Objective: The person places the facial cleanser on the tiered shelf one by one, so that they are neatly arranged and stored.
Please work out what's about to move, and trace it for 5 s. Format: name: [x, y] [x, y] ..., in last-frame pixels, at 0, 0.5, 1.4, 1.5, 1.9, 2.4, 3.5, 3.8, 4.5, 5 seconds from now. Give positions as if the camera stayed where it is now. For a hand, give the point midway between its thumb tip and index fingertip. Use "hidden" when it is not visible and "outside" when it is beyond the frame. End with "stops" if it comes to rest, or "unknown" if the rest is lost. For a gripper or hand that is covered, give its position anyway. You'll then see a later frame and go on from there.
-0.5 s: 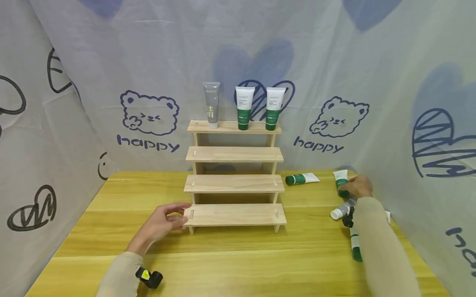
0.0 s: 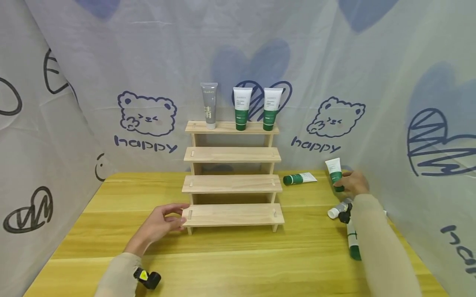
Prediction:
green and white cleanser tube: [335, 174] [329, 160] [308, 141] [306, 140] [292, 139] [270, 140] [229, 138] stops
right hand: [332, 179] [326, 166] [307, 150] [305, 149] [292, 149] [271, 149] [230, 146] [228, 146] [260, 141] [288, 155]

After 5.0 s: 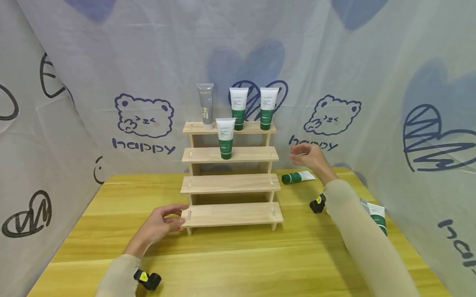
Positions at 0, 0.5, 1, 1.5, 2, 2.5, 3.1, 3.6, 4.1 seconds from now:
green and white cleanser tube: [297, 177] [297, 177] [294, 178] [295, 179] [295, 179] [292, 181] [291, 182] [296, 167] [298, 148]
right hand: [286, 153] [289, 169] [288, 173] [292, 177] [293, 179] [292, 181] [291, 183] [296, 171] [299, 154]

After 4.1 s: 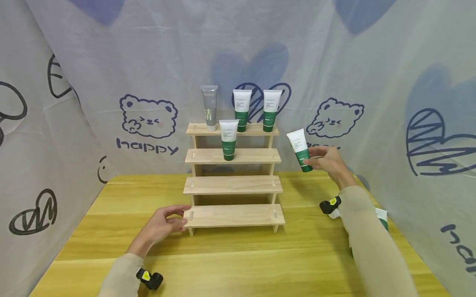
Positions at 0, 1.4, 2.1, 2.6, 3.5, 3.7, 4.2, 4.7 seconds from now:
green and white cleanser tube: [300, 150] [265, 137] [261, 139] stops
right hand: [301, 156] [266, 144] [261, 144] [259, 144] [259, 145] [272, 146] [316, 173] [347, 212]

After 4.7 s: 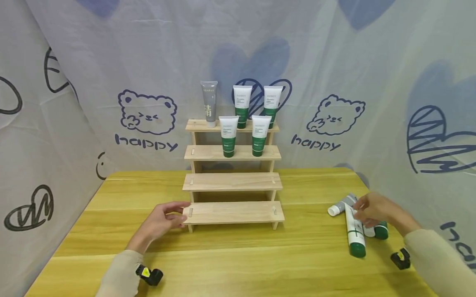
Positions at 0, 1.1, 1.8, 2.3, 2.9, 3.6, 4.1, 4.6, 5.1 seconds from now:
white tube with green cap: [355, 230] [343, 227] [335, 224] [313, 191] [282, 167] [257, 162] [250, 161] [246, 161] [245, 161]
right hand: [346, 210] [340, 224] [330, 216] [308, 187] [280, 165] [256, 161] [250, 160] [245, 161] [250, 161]

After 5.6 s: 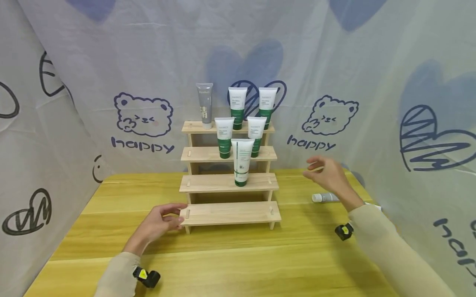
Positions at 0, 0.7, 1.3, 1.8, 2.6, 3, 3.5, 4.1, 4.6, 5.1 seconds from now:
gray tube with white cap: [326, 198] [325, 196] [329, 199] [318, 197] [318, 189] [310, 186] [289, 187] [261, 193] [227, 197] [212, 200]
right hand: [299, 167] [318, 193] [322, 195] [319, 199] [315, 189] [306, 186] [286, 187] [258, 193] [226, 197] [212, 199]

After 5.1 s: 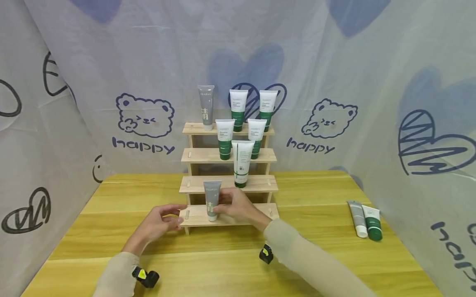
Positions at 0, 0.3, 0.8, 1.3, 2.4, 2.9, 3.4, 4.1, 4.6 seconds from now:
gray tube with white cap: [358, 219] [358, 219] [358, 219] hidden [351, 218] [342, 215] [331, 205] [307, 196] [280, 193]
right hand: [212, 200] [211, 201] [231, 201] [305, 195] [344, 216] [333, 210] [321, 201] [298, 192] [274, 189]

